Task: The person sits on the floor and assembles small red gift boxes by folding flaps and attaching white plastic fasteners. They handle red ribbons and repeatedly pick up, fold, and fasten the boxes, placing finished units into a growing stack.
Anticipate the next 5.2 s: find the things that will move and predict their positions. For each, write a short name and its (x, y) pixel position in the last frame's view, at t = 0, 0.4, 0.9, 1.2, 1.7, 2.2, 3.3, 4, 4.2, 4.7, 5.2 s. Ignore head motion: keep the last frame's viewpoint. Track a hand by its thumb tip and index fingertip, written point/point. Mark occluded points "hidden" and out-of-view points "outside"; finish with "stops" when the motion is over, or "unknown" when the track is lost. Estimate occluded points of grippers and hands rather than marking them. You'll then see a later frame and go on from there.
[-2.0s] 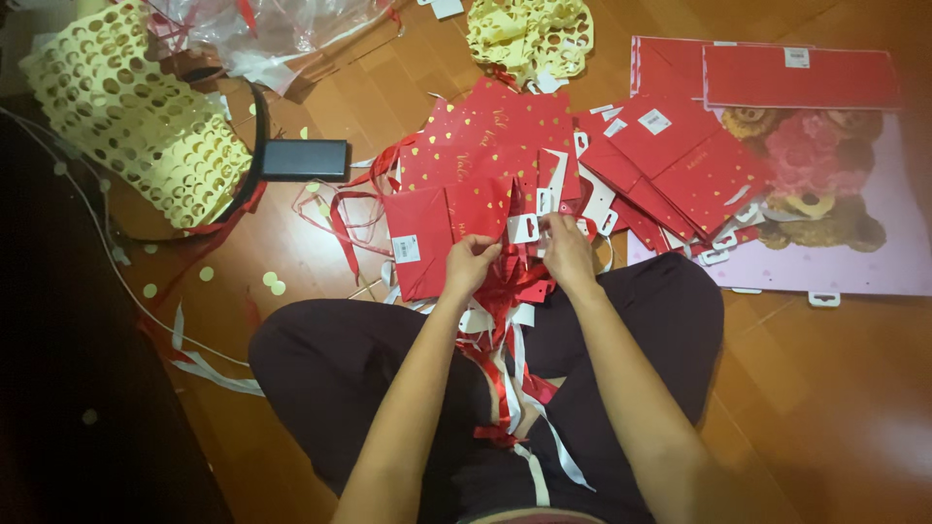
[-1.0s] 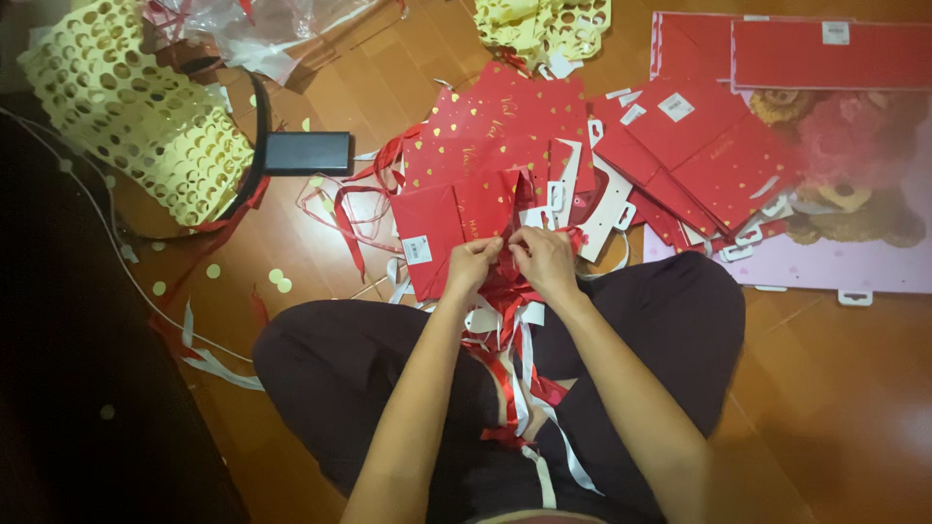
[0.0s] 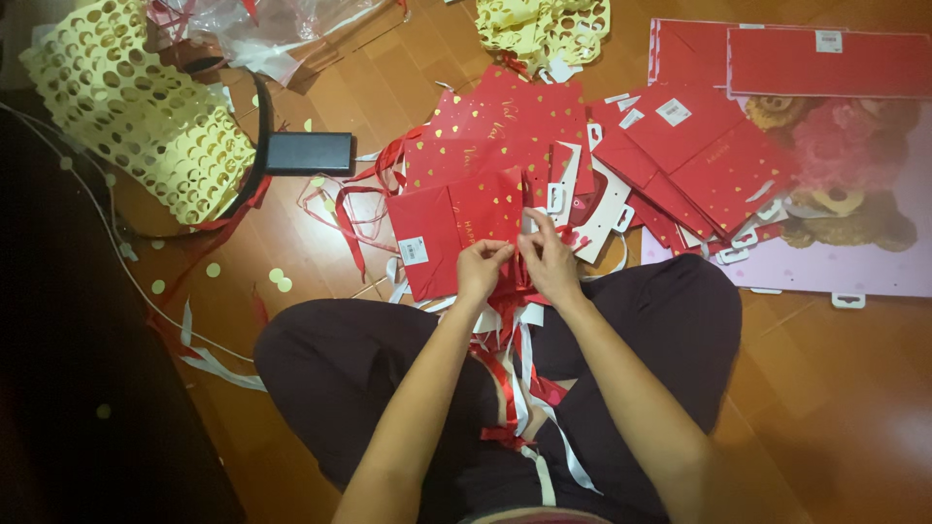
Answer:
red gift bag with gold hearts: (453, 236) (461, 238) (463, 237) (457, 236) (456, 241) (456, 253) (463, 257) stops
red ribbon handle: (513, 250) (492, 228) (474, 224) (494, 222) (508, 220) (514, 232) (501, 237) (562, 222) (557, 224) (549, 234) (524, 253)
left hand: (510, 247)/(507, 247) (454, 207)/(454, 204) (449, 198)/(449, 190) (489, 214)/(490, 197) (504, 219)/(501, 217) (510, 232)/(503, 234) (469, 215)/(496, 227) (497, 221)/(508, 228) (538, 267)/(512, 250) (533, 266)/(513, 253) (505, 260)/(515, 251)
right hand: (522, 244)/(526, 216) (521, 251)/(518, 236) (527, 253)/(513, 241) (528, 247)/(526, 218) (523, 248)/(527, 211) (526, 240)/(521, 222) (530, 240)/(531, 234) (593, 215)/(595, 212) (585, 213)/(582, 210) (565, 216)/(563, 214) (525, 242)/(535, 241)

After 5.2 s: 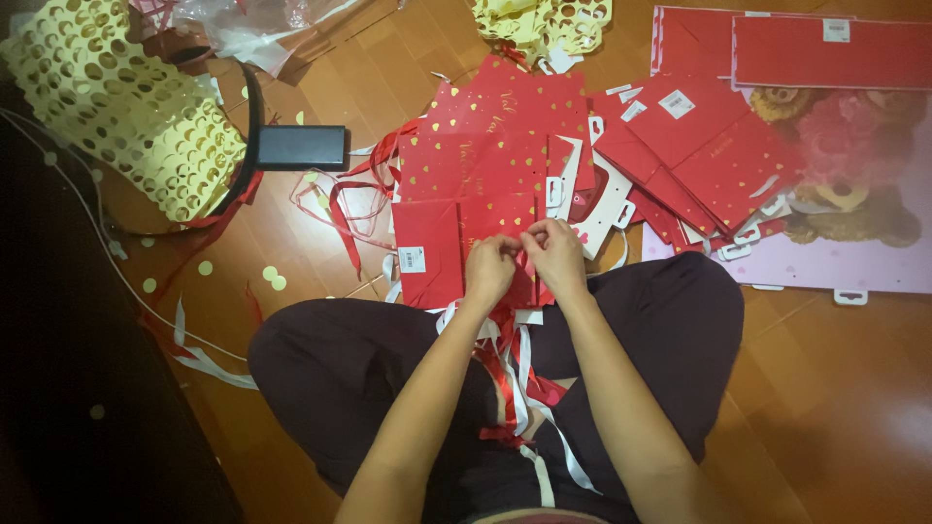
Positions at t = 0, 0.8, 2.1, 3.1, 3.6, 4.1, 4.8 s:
red gift bag with gold hearts: (465, 252) (466, 251) (466, 251) (460, 228) (467, 250) (524, 297) (590, 193)
left hand: (505, 253)/(515, 244) (505, 247)/(507, 245) (521, 241)/(508, 239) (515, 245)/(498, 252) (516, 308)/(497, 304) (496, 302)/(480, 304) (569, 269)/(568, 249)
right hand: (525, 236)/(535, 235) (538, 234)/(546, 227) (530, 230)/(532, 225) (534, 281)/(526, 275) (530, 291)/(533, 292) (536, 305)/(532, 274) (643, 254)/(663, 245)

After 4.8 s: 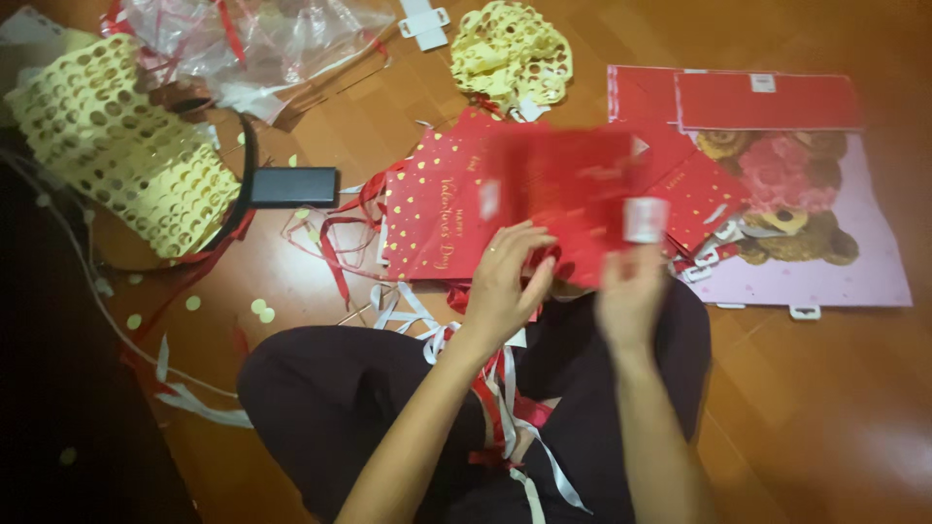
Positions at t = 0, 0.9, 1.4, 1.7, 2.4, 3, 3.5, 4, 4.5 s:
red gift bag with gold hearts: (561, 201) (674, 186) stops
red ribbon handle: hidden hidden (508, 269) (501, 246) (485, 252) (506, 274) (495, 268) (499, 271) (492, 278)
left hand: (545, 264)/(544, 246) (511, 255)/(488, 222) (493, 250)/(480, 231) (488, 243)/(482, 235) (499, 258)/(485, 241) (504, 256)/(489, 243) (488, 250)/(487, 246) (496, 252)/(492, 242) (485, 251)/(488, 248)
right hand: (612, 256)/(628, 247) (512, 300)/(509, 290) (520, 274)/(520, 258) (513, 268)/(512, 249) (486, 235)/(493, 225) (539, 225)/(539, 221) (503, 249)/(505, 244) (506, 256)/(508, 252) (539, 236)/(540, 220)

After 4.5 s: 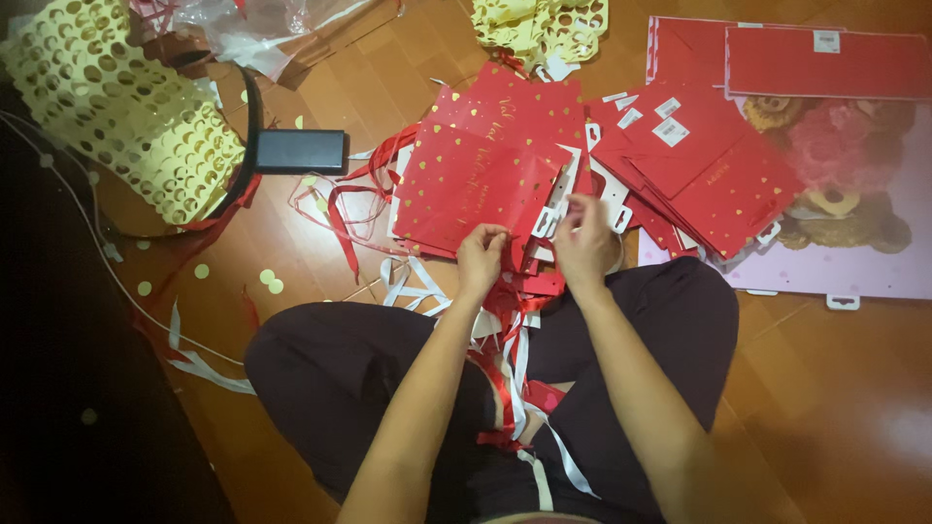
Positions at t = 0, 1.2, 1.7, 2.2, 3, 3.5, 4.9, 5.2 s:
red gift bag with gold hearts: (475, 195) (493, 184) (493, 173) (491, 175) (489, 174) (489, 173) (486, 168) (482, 170)
red ribbon handle: (508, 262) hidden hidden hidden (514, 257) (511, 260) (470, 221) (458, 232)
small red and white gift tag: hidden (474, 277) (507, 243) (514, 246) hidden hidden hidden hidden
left hand: (502, 232)/(505, 230) (464, 280)/(465, 267) (501, 246)/(497, 235) (510, 241)/(511, 216) (511, 230)/(507, 227) (509, 232)/(507, 226) (407, 175)/(415, 171) (398, 195)/(408, 196)
right hand: (562, 220)/(564, 203) (523, 238)/(527, 237) (523, 232)/(526, 228) (518, 237)/(522, 233) (524, 236)/(525, 230) (517, 240)/(521, 217) (522, 246)/(517, 245) (527, 236)/(537, 225)

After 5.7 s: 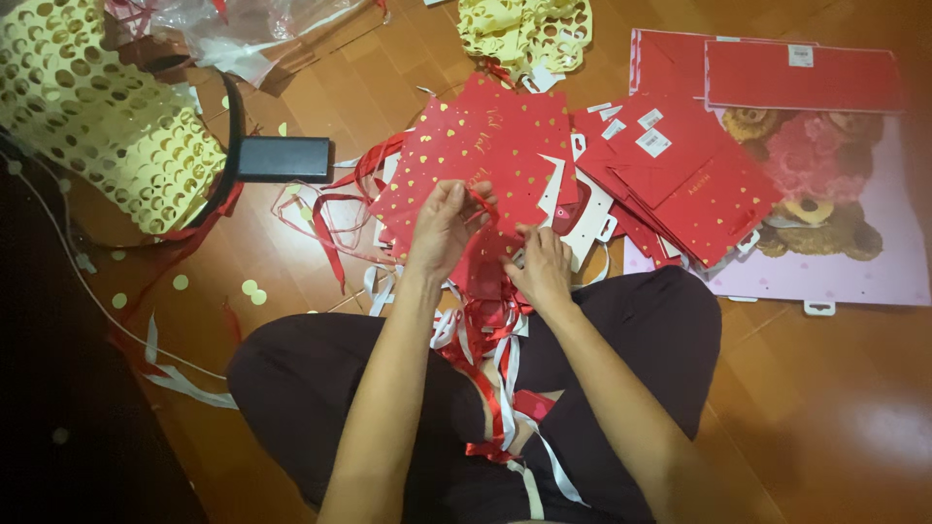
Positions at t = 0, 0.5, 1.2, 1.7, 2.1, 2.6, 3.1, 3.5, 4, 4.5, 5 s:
red gift bag with gold hearts: (456, 189) (442, 230) (441, 234) (443, 242) (446, 247) (446, 248) (450, 243) (450, 243) (456, 247) (468, 251) (461, 254)
red ribbon handle: (479, 218) (486, 223) (500, 234) (503, 236) (492, 238) (485, 242) (482, 237) (485, 232) (492, 243) (579, 217) (569, 232)
left hand: (454, 187)/(464, 190) (480, 209)/(482, 203) (493, 234)/(487, 233) (499, 239)/(494, 235) (480, 210)/(498, 228) (464, 212)/(484, 234) (450, 206)/(487, 216) (459, 206)/(480, 200) (468, 220)/(484, 222) (479, 227)/(493, 231) (536, 281)/(508, 261)
right hand: (503, 262)/(522, 227) (511, 242)/(523, 208) (516, 242)/(512, 225) (519, 239)/(512, 233) (516, 243)/(515, 239) (517, 241)/(517, 236) (521, 238)/(522, 232) (522, 238)/(523, 233) (542, 230)/(541, 227) (629, 210)/(626, 206) (610, 207)/(604, 205)

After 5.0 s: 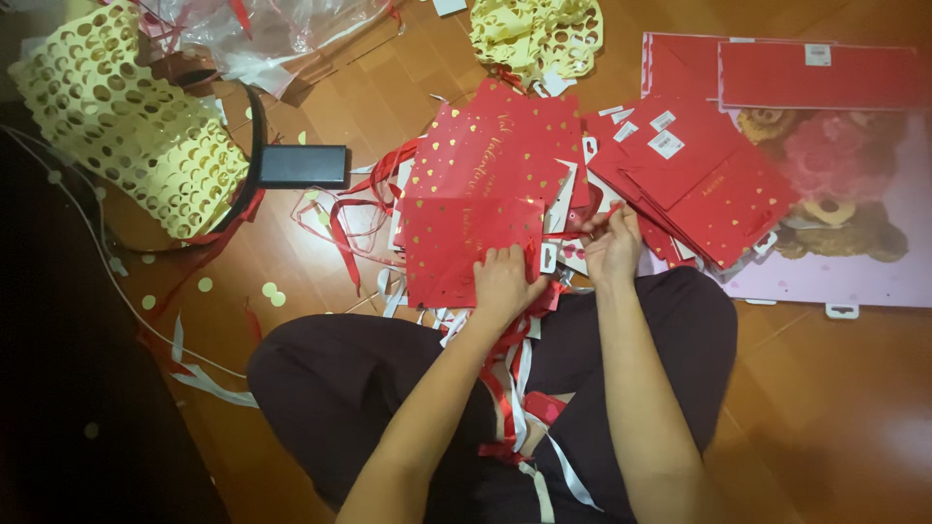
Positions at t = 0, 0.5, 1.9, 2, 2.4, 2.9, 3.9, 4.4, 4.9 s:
red gift bag with gold hearts: (472, 253) (457, 253) (474, 299) (479, 300) (493, 301) (450, 242) (442, 235) (454, 234) (461, 234)
red ribbon handle: (580, 231) (527, 254) hidden hidden hidden hidden hidden hidden hidden
red ribbon handle: hidden hidden hidden hidden hidden hidden (489, 325) (510, 265) (506, 273)
left hand: (546, 280)/(518, 260) (522, 264)/(506, 257) (457, 282)/(457, 277) (452, 279)/(447, 275) (458, 279)/(452, 264) (517, 259)/(492, 226) (497, 243)/(489, 236) (495, 245)/(495, 239) (500, 253)/(503, 245)
right hand: (620, 206)/(614, 203) (541, 246)/(533, 239) (518, 296)/(518, 240) (514, 333)/(517, 256) (521, 336)/(506, 320) (519, 238)/(514, 249) (499, 345)/(503, 342) (523, 249)/(522, 239) (514, 263)/(516, 259)

